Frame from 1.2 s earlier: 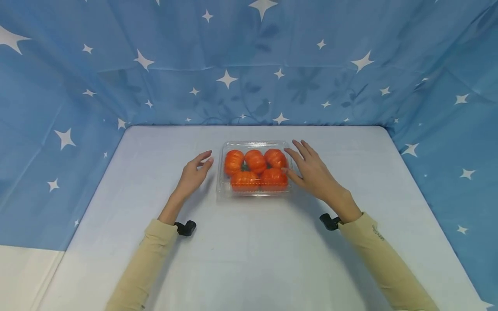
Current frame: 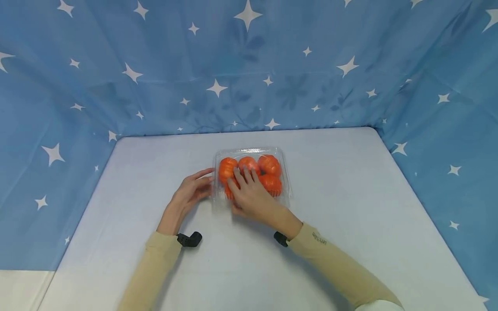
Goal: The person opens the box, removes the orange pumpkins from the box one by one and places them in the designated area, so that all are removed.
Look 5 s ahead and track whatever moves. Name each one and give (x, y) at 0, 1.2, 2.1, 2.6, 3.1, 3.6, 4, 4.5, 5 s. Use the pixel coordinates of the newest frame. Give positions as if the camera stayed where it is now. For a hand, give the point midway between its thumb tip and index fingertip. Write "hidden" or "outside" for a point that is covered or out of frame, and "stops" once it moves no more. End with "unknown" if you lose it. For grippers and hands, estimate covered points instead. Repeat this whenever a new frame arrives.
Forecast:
right hand: (234, 190) (231, 192) (252, 190) (276, 184) (277, 185) (279, 186) (281, 186) (285, 186) (286, 182)

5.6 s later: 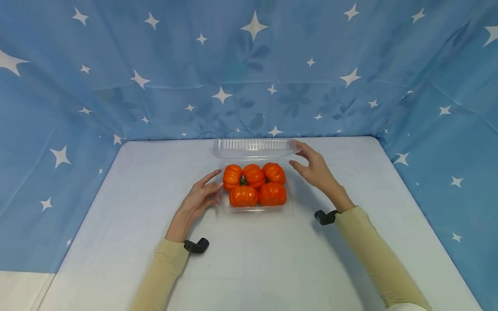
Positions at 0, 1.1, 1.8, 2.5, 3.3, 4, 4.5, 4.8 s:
small orange pumpkin: (274, 174) (274, 174) (274, 174) (274, 174) (274, 174) (271, 186) stops
right hand: (294, 153) (289, 146) (289, 153) (285, 159) (288, 164) (276, 190) stops

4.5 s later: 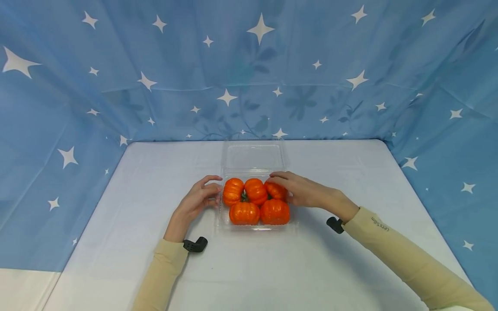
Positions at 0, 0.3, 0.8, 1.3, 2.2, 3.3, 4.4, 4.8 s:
small orange pumpkin: (276, 189) (276, 189) (278, 187) (281, 182) (298, 172) stops
right hand: (280, 193) (280, 192) (282, 191) (288, 184) (308, 174) (315, 170) stops

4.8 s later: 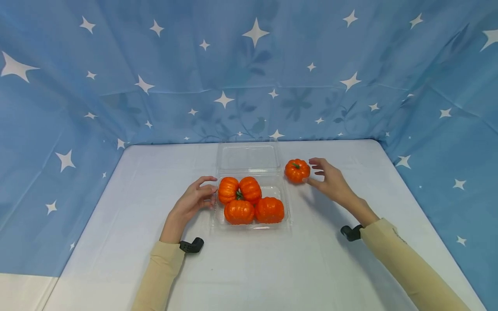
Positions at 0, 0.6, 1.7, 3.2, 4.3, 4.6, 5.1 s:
small orange pumpkin: (269, 210) (269, 210) (269, 210) (268, 211) (272, 205) (275, 200) (286, 190)
right hand: (312, 171) (297, 180) (273, 203) (273, 210) (280, 203) (283, 200) (296, 191)

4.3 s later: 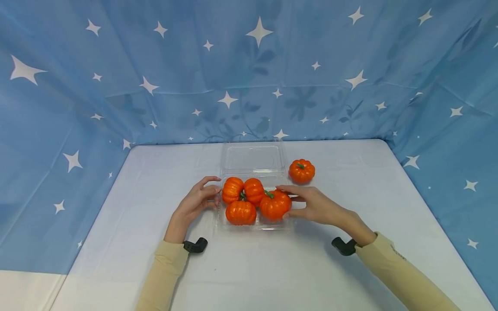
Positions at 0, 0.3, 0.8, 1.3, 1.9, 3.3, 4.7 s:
small orange pumpkin: (275, 206) (279, 201) (290, 190) (306, 178) (325, 164) stops
right hand: (284, 204) (287, 201) (300, 192) (318, 180) (336, 167) (336, 167) (319, 162)

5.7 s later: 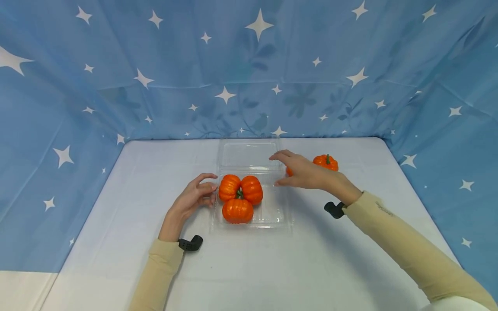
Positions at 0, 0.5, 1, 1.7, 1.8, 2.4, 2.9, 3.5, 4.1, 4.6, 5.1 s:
small orange pumpkin: (251, 188) (251, 188) (252, 189) (259, 192) (260, 193) (264, 193) (265, 188) (274, 183) (294, 182) (310, 187) (310, 190)
right hand: (276, 172) (260, 180) (247, 188) (260, 191) (261, 191) (266, 191) (271, 187) (283, 183) (305, 182) (321, 186) (321, 190)

